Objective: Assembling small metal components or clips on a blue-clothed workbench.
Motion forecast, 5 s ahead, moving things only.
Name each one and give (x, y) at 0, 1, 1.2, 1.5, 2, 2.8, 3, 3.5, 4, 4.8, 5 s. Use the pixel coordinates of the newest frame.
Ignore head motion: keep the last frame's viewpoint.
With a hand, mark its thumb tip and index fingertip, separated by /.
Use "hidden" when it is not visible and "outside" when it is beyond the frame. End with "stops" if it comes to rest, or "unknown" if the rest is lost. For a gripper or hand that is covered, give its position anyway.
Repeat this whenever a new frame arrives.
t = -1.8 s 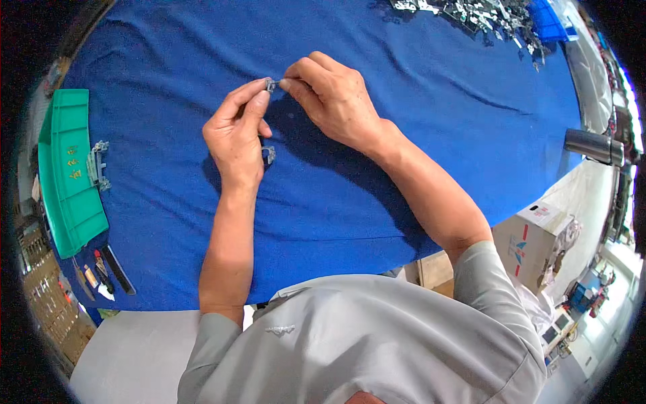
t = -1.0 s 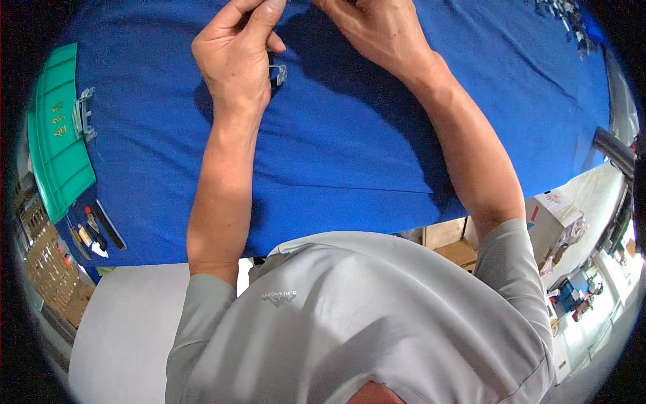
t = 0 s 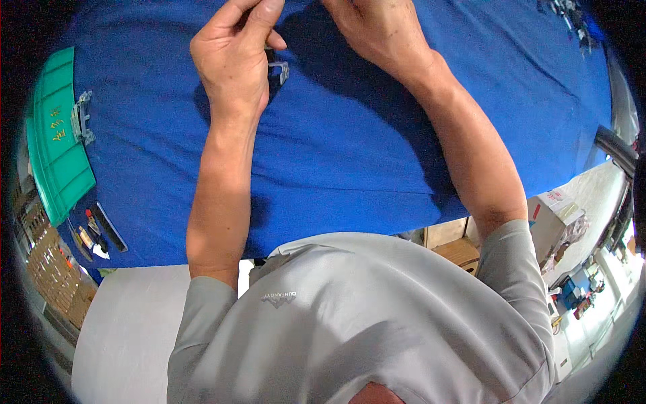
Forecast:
left hand: outside outside outside outside outside outside (264, 2)/outside (258, 5)/outside (247, 1)/outside (263, 2)/outside (267, 8)/outside

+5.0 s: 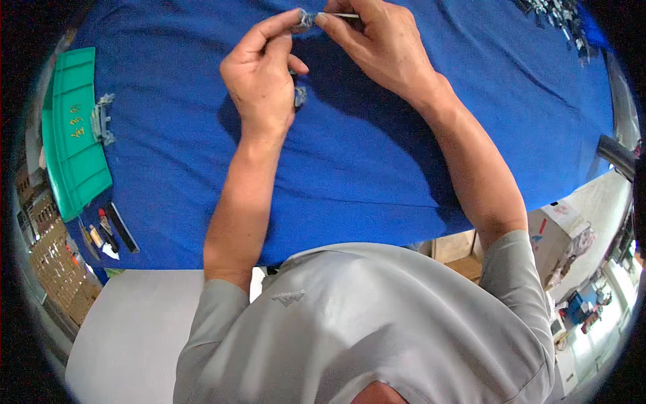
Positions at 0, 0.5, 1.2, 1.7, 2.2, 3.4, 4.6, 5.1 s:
silver metal bracket: (300, 94) (298, 98) (301, 97) (305, 97) (300, 100) (300, 99) (299, 99) (297, 81)
thin metal rod tool: (341, 15) (341, 20) (338, 20) (341, 16) (329, 23) (320, 24) (334, 22) (313, 30)
left hand: (289, 33)/(294, 13) (288, 34)/(295, 15) (291, 36)/(298, 16) (296, 35)/(302, 16) (289, 39)/(296, 17) (285, 36)/(290, 15) (286, 40)/(295, 19) (296, 39)/(266, 4)
right hand: (323, 12)/(341, 7) (323, 23)/(338, 24) (326, 24)/(339, 16) (328, 22)/(337, 13) (322, 28)/(332, 16) (316, 30)/(332, 24) (317, 23)/(331, 18) (316, 40)/(312, 25)

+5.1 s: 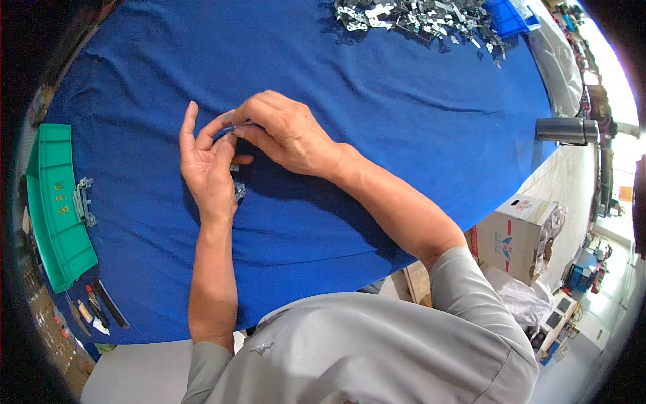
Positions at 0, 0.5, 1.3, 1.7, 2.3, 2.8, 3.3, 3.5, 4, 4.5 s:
silver metal bracket: (236, 169) (221, 121) (241, 186) (247, 186) (246, 180) (246, 179) (242, 183) (240, 184) (237, 185) (243, 182)
thin metal rod tool: (240, 125) (248, 112) (255, 113) (254, 115) (263, 109) (259, 110) stops
left hand: (230, 133)/(203, 103) (192, 128)/(193, 103) (229, 124)/(224, 111) (232, 127)/(227, 113) (231, 117)/(228, 103) (231, 118)/(227, 103) (231, 120)/(223, 108) (228, 121)/(222, 108) (223, 126)/(217, 114) (231, 122)/(223, 111)
right hand: (244, 133)/(238, 121) (249, 116)/(253, 110) (251, 120)/(254, 113) (250, 120)/(259, 115) (253, 115)/(258, 105) (248, 111)/(263, 107) (250, 112)/(262, 108) (252, 113)/(262, 108) (245, 119)/(250, 107) (250, 117)/(253, 106)

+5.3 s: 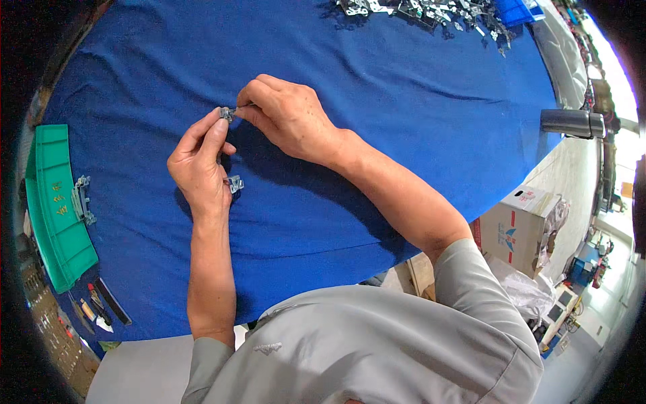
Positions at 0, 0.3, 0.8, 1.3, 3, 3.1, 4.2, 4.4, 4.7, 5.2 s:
thin metal rod tool: (242, 107) (235, 111) (230, 113) (235, 112) (233, 111) (233, 112) (247, 109) stops
left hand: (222, 121)/(217, 108) (223, 124)/(219, 109) (222, 126)/(220, 112) (226, 124)/(224, 111) (224, 125)/(225, 112) (224, 126)/(225, 112) (230, 117)/(229, 107) (231, 120)/(230, 108) stops
right hand: (243, 111)/(248, 103) (241, 114)/(249, 106) (234, 108)/(260, 112) (239, 113)/(256, 110) (237, 107)/(261, 111) (236, 105)/(259, 110) (251, 114)/(265, 108) (250, 117)/(262, 109) (250, 112)/(266, 106) (251, 100)/(267, 112)

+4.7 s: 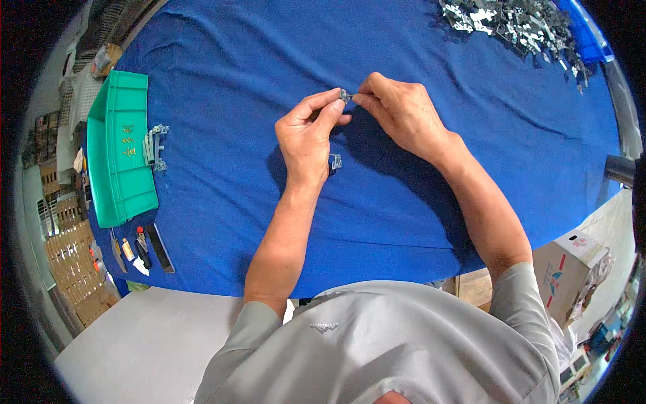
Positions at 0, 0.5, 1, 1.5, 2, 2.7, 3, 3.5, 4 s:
silver metal bracket: (335, 160) (340, 158) (353, 153) (350, 155) (330, 161) stops
thin metal rod tool: (355, 96) (356, 95) (367, 90) (373, 90) (343, 97) (340, 94) (339, 95) (350, 96) (350, 95)
left hand: (338, 102)/(338, 90) (342, 104)/(344, 91) (353, 101)/(355, 89) (349, 97)/(352, 87) (326, 103)/(327, 90) stops
right hand: (357, 99)/(372, 97) (361, 88)/(371, 103) (371, 90)/(385, 98) (369, 86)/(385, 96) (348, 100)/(361, 99) stops

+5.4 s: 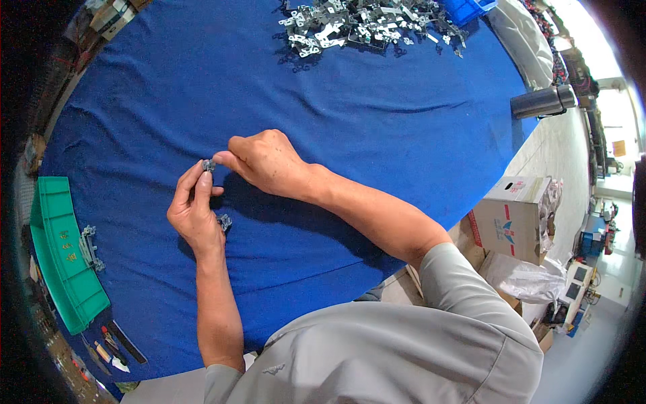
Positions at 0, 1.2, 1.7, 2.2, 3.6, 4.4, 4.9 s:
silver metal bracket: (224, 220) (223, 221) (223, 221) (225, 221) (226, 220) (226, 220) (88, 247)
thin metal rod tool: (217, 159) (227, 155) (227, 155) (222, 160) (219, 162) (227, 146) (248, 136)
left hand: (204, 173)/(200, 160) (202, 173)/(197, 161) (200, 173)/(196, 161) (206, 174)/(203, 161) (210, 174)/(208, 161) (209, 171)/(205, 160) (109, 218)/(105, 211)
right hand: (223, 163)/(240, 158) (217, 161)/(236, 157) (220, 160)/(234, 155) (221, 167)/(227, 160) (219, 165)/(236, 163) (228, 148)/(240, 145) (240, 140)/(249, 137)

